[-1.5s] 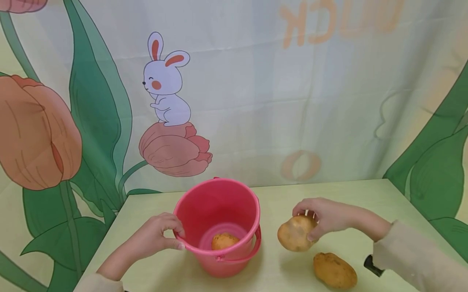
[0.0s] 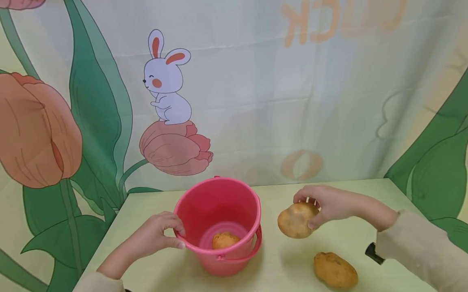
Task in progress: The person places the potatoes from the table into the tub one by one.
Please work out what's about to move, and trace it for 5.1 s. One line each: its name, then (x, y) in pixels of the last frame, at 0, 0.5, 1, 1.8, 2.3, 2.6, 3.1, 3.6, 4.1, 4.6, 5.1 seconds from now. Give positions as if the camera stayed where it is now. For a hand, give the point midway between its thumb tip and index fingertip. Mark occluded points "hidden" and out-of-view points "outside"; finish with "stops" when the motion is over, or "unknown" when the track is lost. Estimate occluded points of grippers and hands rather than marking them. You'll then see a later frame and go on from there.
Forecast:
pale blotchy potato: (297, 221) (295, 214) (294, 209) (294, 203) (290, 199) (287, 198) (277, 194) (271, 191) (265, 189) (261, 185) (255, 187)
right hand: (297, 209) (296, 204) (294, 200) (293, 194) (289, 191) (287, 189) (278, 185) (270, 184) (266, 182) (261, 179) (256, 181)

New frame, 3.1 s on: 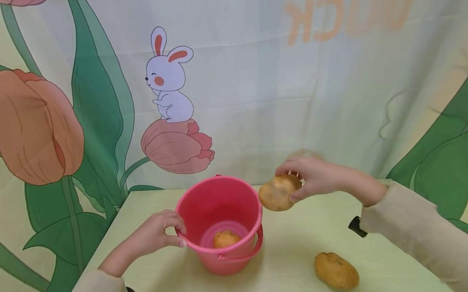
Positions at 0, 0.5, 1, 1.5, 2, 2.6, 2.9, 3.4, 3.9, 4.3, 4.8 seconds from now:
pale blotchy potato: (279, 193) (273, 191) (268, 188) (263, 184) (257, 186) (250, 189) (248, 191) (242, 195) (237, 199) (233, 203) (231, 208)
right hand: (280, 185) (273, 184) (268, 181) (263, 178) (258, 180) (251, 183) (249, 185) (243, 189) (239, 193) (234, 197) (233, 202)

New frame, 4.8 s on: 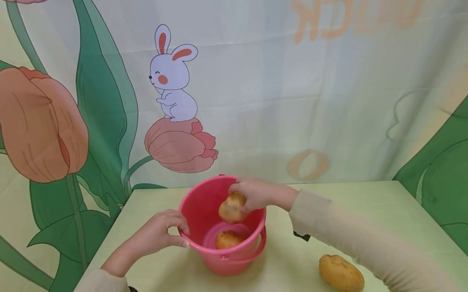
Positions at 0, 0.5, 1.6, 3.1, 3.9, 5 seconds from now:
pale blotchy potato: (233, 208) (234, 213) (238, 219) (236, 226) stops
right hand: (235, 202) (236, 206) (237, 213) (240, 212) (237, 215) (244, 213)

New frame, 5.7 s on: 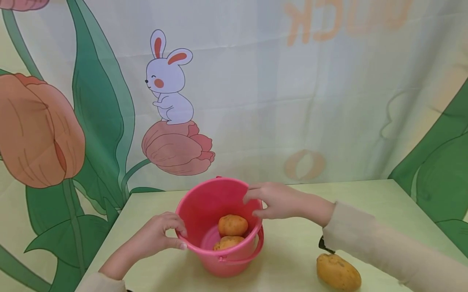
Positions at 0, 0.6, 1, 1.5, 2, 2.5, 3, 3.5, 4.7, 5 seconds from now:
right hand: (248, 206) (255, 204) (261, 204) (269, 207) (274, 209) (276, 214) (283, 219) (289, 223) (300, 230) (303, 232)

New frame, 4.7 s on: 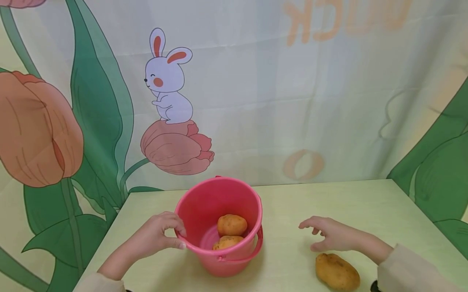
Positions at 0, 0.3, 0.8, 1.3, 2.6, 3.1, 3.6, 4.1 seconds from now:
right hand: (299, 230) (302, 232) (305, 235) (310, 238) (322, 246) (325, 250) (327, 254) (328, 255)

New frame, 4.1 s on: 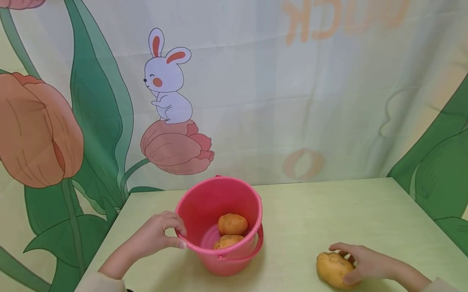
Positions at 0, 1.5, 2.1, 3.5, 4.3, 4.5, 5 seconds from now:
oblong golden potato: (338, 270) (335, 256) (332, 249) (318, 234) (313, 225) (310, 223) (305, 218)
right hand: (328, 254) (328, 244) (325, 238) (312, 225) (308, 216) (305, 214) (301, 209)

